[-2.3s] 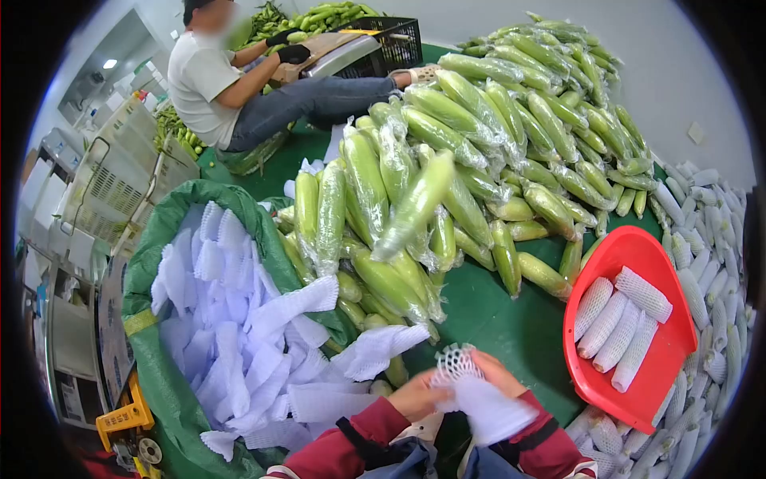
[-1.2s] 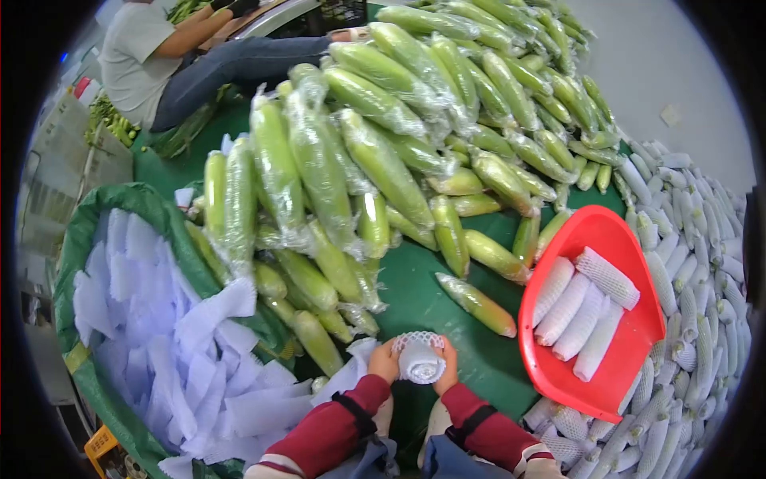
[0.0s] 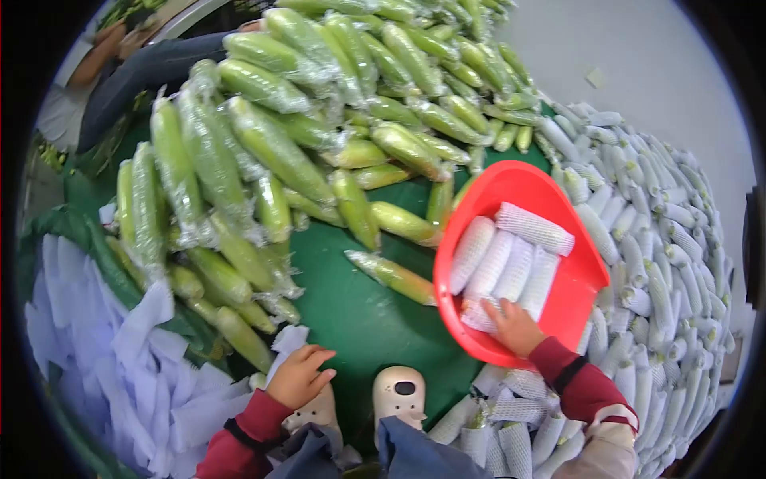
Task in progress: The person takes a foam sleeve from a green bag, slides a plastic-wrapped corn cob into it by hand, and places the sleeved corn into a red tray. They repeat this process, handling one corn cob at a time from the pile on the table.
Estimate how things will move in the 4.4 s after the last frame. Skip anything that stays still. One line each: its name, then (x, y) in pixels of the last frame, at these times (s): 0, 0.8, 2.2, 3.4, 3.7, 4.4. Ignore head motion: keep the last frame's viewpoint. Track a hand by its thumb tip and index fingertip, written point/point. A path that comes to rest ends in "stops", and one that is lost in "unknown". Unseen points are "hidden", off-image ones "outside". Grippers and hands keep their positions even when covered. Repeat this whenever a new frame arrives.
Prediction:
white foam sleeve: (481, 315) (501, 323) stops
white foam sleeve: (287, 347) (297, 384) (356, 429) (367, 344) (366, 343) (401, 345)
white foam sleeve: hidden (318, 341) (326, 264) stops
plastic-wrapped corn cob: (481, 315) (501, 323) stops
plastic-wrapped corn cob: (395, 277) (364, 298) (357, 313) (366, 344) (368, 351) (401, 344)
left hand: (329, 374)/(332, 354) (288, 340)/(287, 326) (344, 357)/(343, 363) (342, 326)/(353, 325) (350, 326)/(357, 327) (343, 298)/(340, 271)
right hand: (498, 333)/(489, 302) (358, 324)/(349, 320) (348, 381)/(349, 383) (372, 328)/(372, 327) (375, 326)/(375, 334) (412, 335)/(393, 331)

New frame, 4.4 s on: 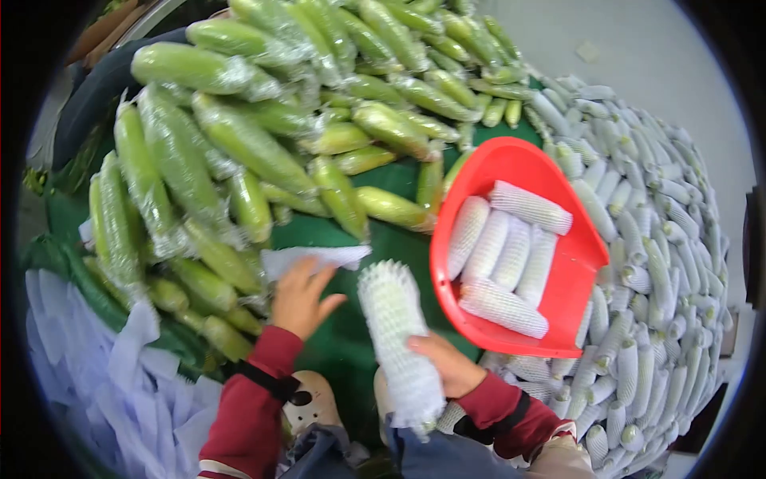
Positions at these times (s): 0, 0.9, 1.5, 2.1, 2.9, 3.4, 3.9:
white foam sleeve: (400, 345) (556, 276) stops
white foam sleeve: (314, 259) (349, 397) (300, 392) (337, 357) (278, 370) (479, 284) (576, 283)
white foam sleeve: (132, 341) (132, 341) (132, 341) (132, 341) (132, 341) (131, 320) (280, 391)
plastic-wrapped corn cob: (400, 345) (558, 277) (558, 277) (558, 277) (558, 277) (558, 277) hidden
plastic-wrapped corn cob: (227, 339) (227, 339) (227, 339) (242, 359) (269, 390) (481, 284) (577, 282)
left hand: (334, 297)/(328, 268) (312, 380)/(305, 369) (242, 393)/(243, 369) (284, 348)/(287, 339) (276, 367)/(281, 349) (137, 322)/(136, 293) (228, 350)/(213, 329)
right hand: (411, 337)/(390, 331) (320, 379)/(307, 345) (259, 357)/(256, 362) (322, 337)/(314, 332) (286, 334)/(288, 319) (505, 305)/(463, 287) (534, 281)/(538, 257)

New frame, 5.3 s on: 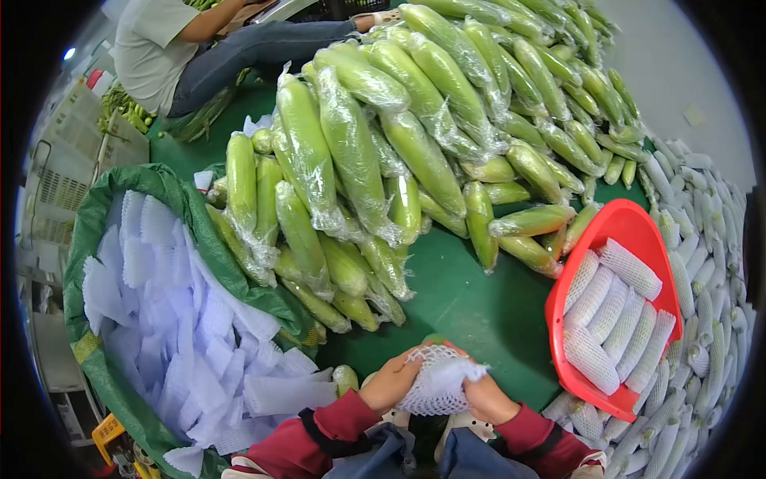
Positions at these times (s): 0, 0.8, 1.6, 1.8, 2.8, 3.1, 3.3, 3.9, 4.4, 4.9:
white foam sleeve: (440, 378) (562, 344) (586, 267) stops
white foam sleeve: hidden hidden hidden hidden hidden hidden hidden outside outside (457, 440)
plastic-wrapped corn cob: (436, 377) (560, 332) (588, 266) (588, 266) (588, 266) (588, 266) (588, 266) hidden hidden hidden
plastic-wrapped corn cob: hidden hidden hidden hidden (406, 340) (433, 405) stops
plastic-wrapped corn cob: hidden hidden hidden hidden (432, 221) (413, 330) stops
plastic-wrapped corn cob: hidden hidden (352, 150) (352, 150) (405, 233) (434, 314) stops
plastic-wrapped corn cob: (241, 182) (241, 182) (242, 181) (241, 182) (370, 237) (379, 278) stops
left hand: (421, 358)/(432, 348) (473, 362)/(466, 301) (250, 195)/(225, 173) (244, 174)/(243, 174) (403, 272)/(383, 231) (367, 313)/(368, 282) (302, 362)/(299, 341) (285, 474)/(305, 477) (472, 444)/(485, 424) (441, 447)/(446, 442)
right hand: (451, 367)/(441, 347) (582, 343)/(578, 295) (477, 344)/(471, 320) (456, 259)/(458, 216) (446, 270)/(454, 235) (482, 309)/(479, 293) (516, 340)/(516, 322) outside (474, 469)/(472, 439) (476, 400)/(465, 406)

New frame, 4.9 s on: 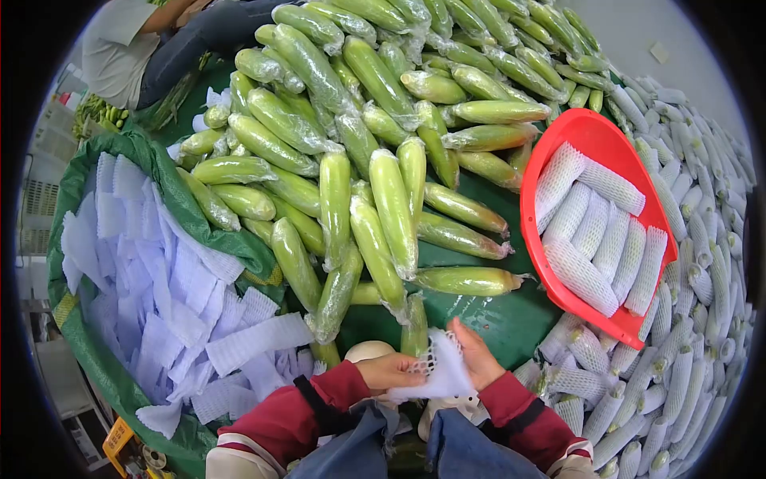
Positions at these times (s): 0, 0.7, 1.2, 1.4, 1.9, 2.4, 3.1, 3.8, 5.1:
white foam sleeve: (438, 369) (492, 365) (463, 359) (484, 368) (462, 342) (583, 284) (570, 213) stops
white foam sleeve: (257, 342) (257, 342) (257, 342) (257, 342) (257, 342) (257, 342) (246, 346) (453, 400) (436, 338)
plastic-wrapped corn cob: (414, 328) hidden hidden hidden (467, 348) (583, 272) (572, 216) stops
plastic-wrapped corn cob: (377, 254) (377, 254) (377, 254) (377, 254) (377, 254) (377, 254) (377, 254) (377, 254) (433, 331)
left hand: (424, 383)/(430, 378) (444, 339)/(457, 327) (445, 331)/(456, 331) (445, 334)/(455, 332) (432, 325)/(442, 324) (409, 290)/(406, 257) (299, 345)/(309, 332) (427, 353)/(416, 346) (418, 317)/(426, 325)
right hand: (454, 321)/(444, 329) (484, 338)/(476, 339) (492, 331)/(478, 336) (489, 330)/(478, 337) (476, 325)/(472, 331) (602, 281)/(600, 234) (459, 362)/(452, 349) (439, 352)/(425, 312) (449, 314)/(447, 325)

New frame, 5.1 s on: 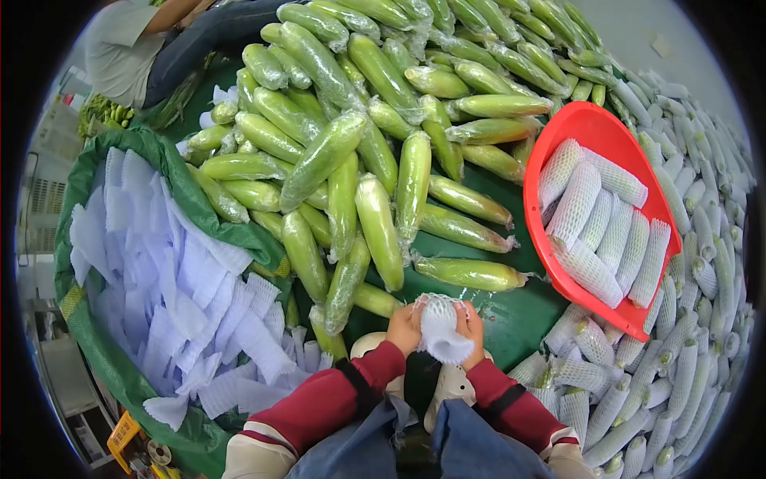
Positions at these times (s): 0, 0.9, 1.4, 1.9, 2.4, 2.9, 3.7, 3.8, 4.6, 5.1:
white foam sleeve: (442, 328) (541, 312) (605, 202) (602, 213) stops
white foam sleeve: hidden hidden hidden (355, 380) (445, 365) (415, 311) (445, 311) (441, 322) (652, 230) (630, 215)
white foam sleeve: hidden hidden hidden (280, 278) (405, 277) (444, 258) stops
plastic-wrapped corn cob: (439, 321) (549, 296) (606, 201) (602, 210) (602, 210) hidden hidden hidden hidden hidden
plastic-wrapped corn cob: (379, 231) (379, 231) (379, 231) (379, 231) (379, 231) (379, 231) (439, 318) (441, 336) (656, 228) (631, 215)
left hand: (424, 307)/(432, 315) (434, 309)/(425, 251) (307, 312)/(308, 299) (360, 297)/(355, 290) (419, 353)/(419, 353) (393, 294)/(394, 257) (420, 288)/(424, 296) (425, 291)/(421, 293) (441, 317)/(439, 288) (422, 300)/(426, 286)
right hand: (455, 304)/(453, 315) (556, 306)/(549, 268) (599, 240)/(595, 215) (417, 320)/(407, 250) (448, 300)/(440, 300) (404, 287)/(403, 274) (449, 287)/(439, 289) (450, 289)/(441, 293) (661, 230)/(664, 206) (453, 262)/(461, 234)

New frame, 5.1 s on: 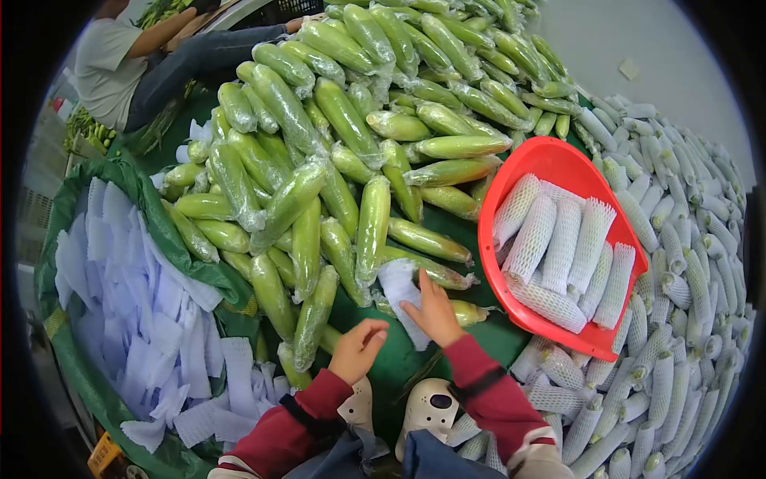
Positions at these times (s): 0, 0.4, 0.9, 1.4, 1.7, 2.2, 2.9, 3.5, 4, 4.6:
white foam sleeve: (405, 299) (414, 407) (396, 402) (348, 364) (372, 352) (406, 377) (560, 234) (514, 215) stops
white foam sleeve: (186, 278) (186, 278) (186, 278) (186, 278) (186, 278) (186, 278) (186, 278) (412, 403) (408, 409) (416, 337)
plastic-wrapped corn cob: (332, 341) (332, 341) (332, 341) (332, 341) (355, 351) (399, 368) (560, 234) (514, 215) stops
left hand: (382, 338)/(385, 325) (391, 363)/(389, 356) (371, 407)/(382, 400) (339, 357)/(334, 330) (376, 343)/(382, 334) (375, 341)/(378, 322) (197, 302)/(202, 277) (386, 343)/(386, 333) (400, 377)/(395, 360) (393, 313)/(388, 309)
right hand: (411, 301)/(419, 274) (398, 358)/(395, 344) (390, 346)/(383, 358) (367, 351)/(359, 341) (399, 336)/(398, 335) (400, 336)/(402, 314) (555, 258)/(568, 224) (406, 346)/(400, 301) (403, 362)/(408, 354) (409, 356)/(402, 338)

